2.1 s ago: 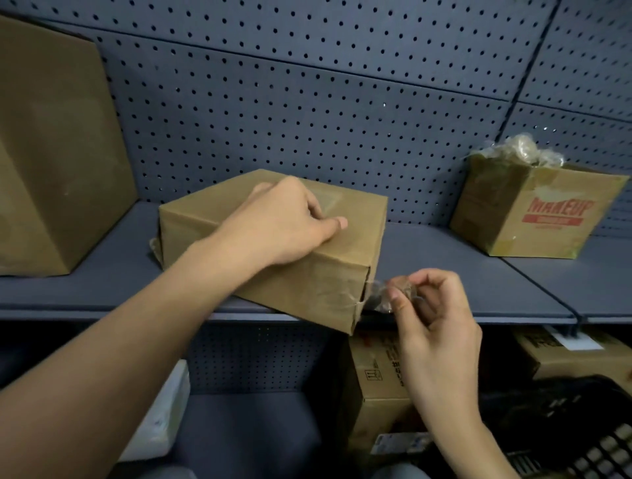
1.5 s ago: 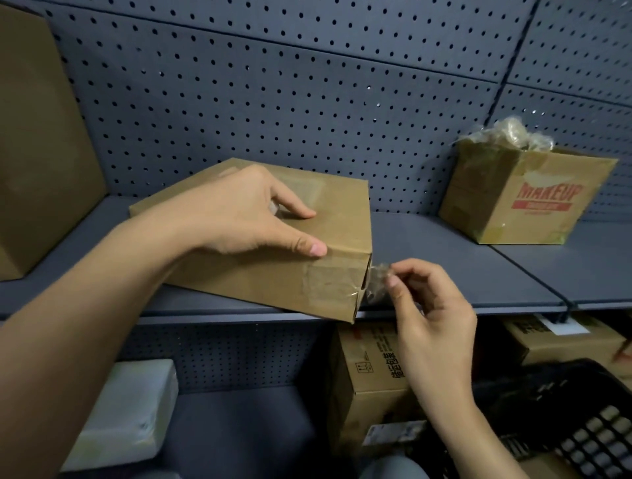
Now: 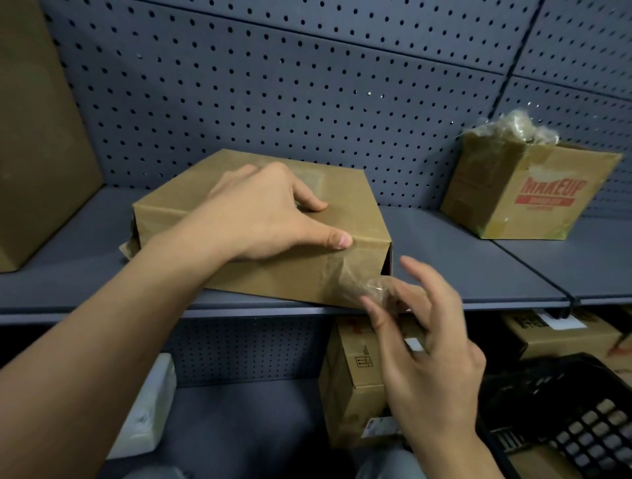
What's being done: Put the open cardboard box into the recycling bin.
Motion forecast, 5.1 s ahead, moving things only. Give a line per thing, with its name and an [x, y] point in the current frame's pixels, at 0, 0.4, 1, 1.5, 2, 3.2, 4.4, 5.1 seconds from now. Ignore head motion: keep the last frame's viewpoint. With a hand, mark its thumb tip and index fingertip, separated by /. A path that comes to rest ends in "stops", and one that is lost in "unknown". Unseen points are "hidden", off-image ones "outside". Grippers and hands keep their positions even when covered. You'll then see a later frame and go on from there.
brown cardboard box with a grey label mark: [272, 227] [269, 225] [270, 223] [270, 223] [285, 219] [301, 209] [281, 217] [222, 224]
crumpled wad of clear tape: [370, 288] [378, 284] [336, 205] [382, 186] [471, 139] [513, 134] [531, 121] [531, 121]
left hand: [365, 237]/[333, 204] [370, 221]/[334, 202] [346, 35]/[369, 127] [369, 65]/[380, 116] [376, 212]/[363, 191] [393, 195]/[375, 176] [297, 251]/[332, 195] [255, 259]/[274, 204]
right hand: [365, 299]/[393, 259] [402, 290]/[411, 260] [351, 221]/[410, 134] [392, 185]/[394, 180] [485, 135]/[486, 133] [530, 127]/[522, 133] [379, 257]/[360, 218] [333, 218]/[319, 199]

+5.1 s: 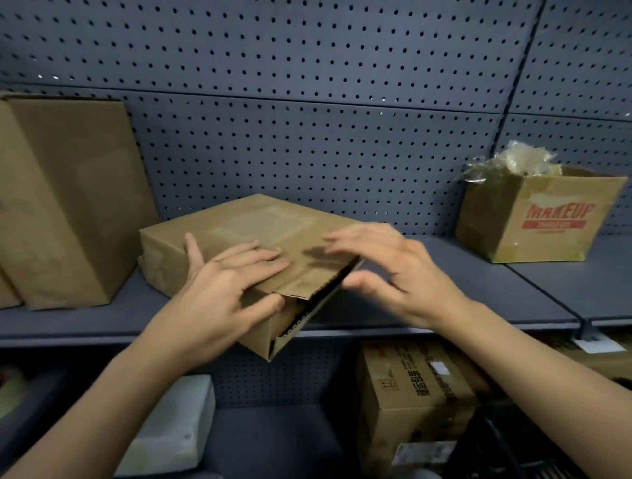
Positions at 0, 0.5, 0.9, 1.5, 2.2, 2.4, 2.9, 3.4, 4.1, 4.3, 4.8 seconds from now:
brown cardboard box with a grey label mark: [257, 265] [281, 268] [287, 271] [287, 263] [292, 252] [302, 258] [302, 259] [316, 259] [322, 262] [325, 263] [314, 160]
left hand: [281, 294]/[295, 248] [239, 284]/[254, 294] [233, 265]/[248, 258] [241, 311]/[241, 257] [243, 282]/[206, 226] [245, 293]/[211, 230] [204, 310]/[220, 251] [222, 314]/[245, 252] [247, 213]/[242, 238] [260, 233]/[259, 239] [251, 177]/[195, 112]
right hand: [338, 261]/[330, 243] [352, 270]/[379, 229] [374, 277]/[371, 235] [392, 278]/[374, 248] [397, 264]/[385, 237] [400, 267]/[384, 244] [402, 281]/[388, 239] [418, 279]/[399, 249] [383, 200]/[388, 221] [361, 215]/[362, 231] [382, 167]/[403, 116]

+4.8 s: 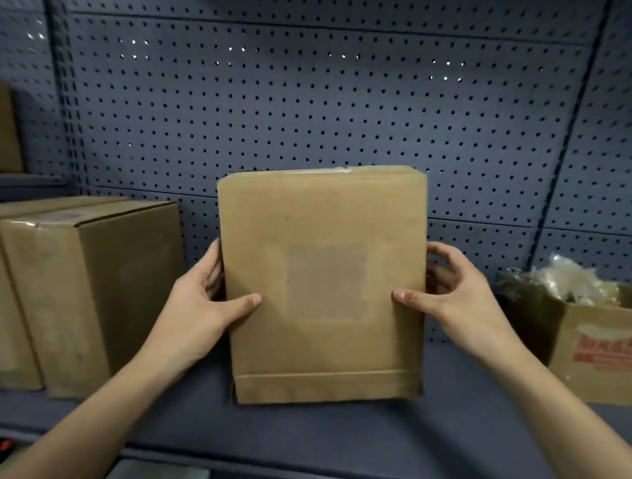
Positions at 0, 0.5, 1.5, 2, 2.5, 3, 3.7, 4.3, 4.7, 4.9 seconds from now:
brown cardboard box with a grey label mark: [324, 284] [322, 275] [310, 297] [310, 331] [296, 355] [308, 372] [340, 397] [370, 406] [371, 422] [368, 419]
left hand: [262, 299]/[225, 232] [207, 240]/[237, 251] [210, 269]/[238, 262] [217, 326]/[242, 295] [242, 359]/[230, 308] [238, 383]/[216, 336] [218, 467]/[273, 373] [285, 417]/[298, 399] [283, 399]/[312, 391] [323, 395]/[335, 354]
right hand: [394, 294]/[417, 246] [447, 248]/[410, 276] [423, 316]/[394, 292] [395, 341]/[395, 310] [364, 376]/[375, 351] [389, 396]/[405, 327] [475, 414]/[435, 398] [394, 334]/[410, 323] [396, 337]/[408, 334] [399, 335]/[418, 316]

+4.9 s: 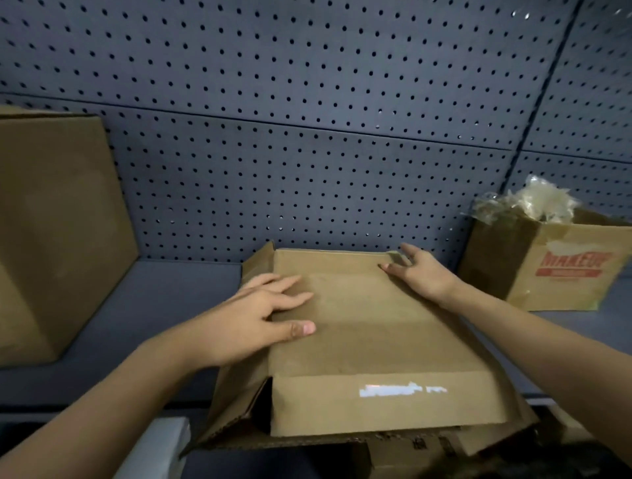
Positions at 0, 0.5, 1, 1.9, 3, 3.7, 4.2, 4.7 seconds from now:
brown cardboard box with a grey label mark: [355, 346] [349, 362] [353, 365] outside outside outside outside outside
left hand: [317, 328]/[321, 286] [331, 361]/[325, 299] [321, 337]/[327, 306] [538, 384]/[466, 295] outside outside outside outside
right hand: [381, 264]/[397, 245] [387, 304]/[391, 279] [400, 303]/[403, 300] outside outside outside outside outside

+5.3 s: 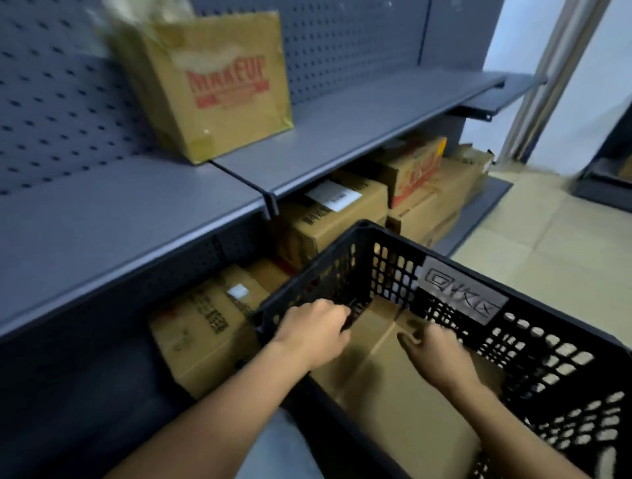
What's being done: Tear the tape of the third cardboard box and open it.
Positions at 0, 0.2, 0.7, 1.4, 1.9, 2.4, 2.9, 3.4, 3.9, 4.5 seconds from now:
left hand: [350, 326]/[347, 310] [286, 325]/[288, 304] outside unknown
right hand: [398, 335]/[405, 324] [357, 286]/[353, 278] outside unknown

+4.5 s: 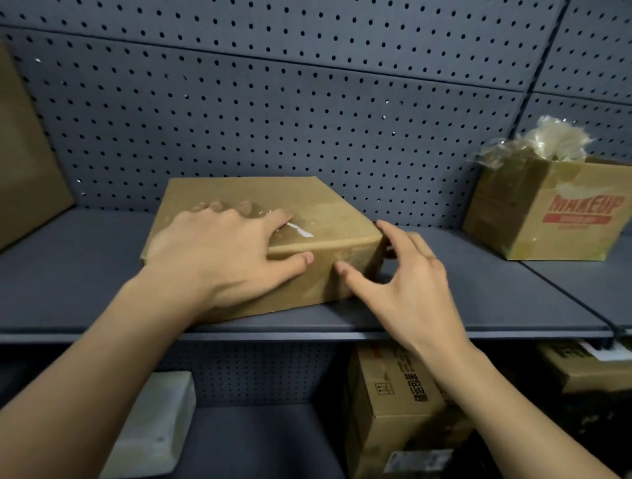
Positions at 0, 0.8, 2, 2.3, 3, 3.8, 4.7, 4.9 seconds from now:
left hand: [315, 250]/[297, 205] [310, 253]/[294, 196] stops
right hand: [338, 265]/[376, 216] [345, 254]/[374, 231] [337, 254]/[358, 243] [343, 255]/[359, 247] [336, 259]/[356, 254] [334, 256]/[361, 241] [335, 253]/[355, 271] [333, 253]/[344, 267]

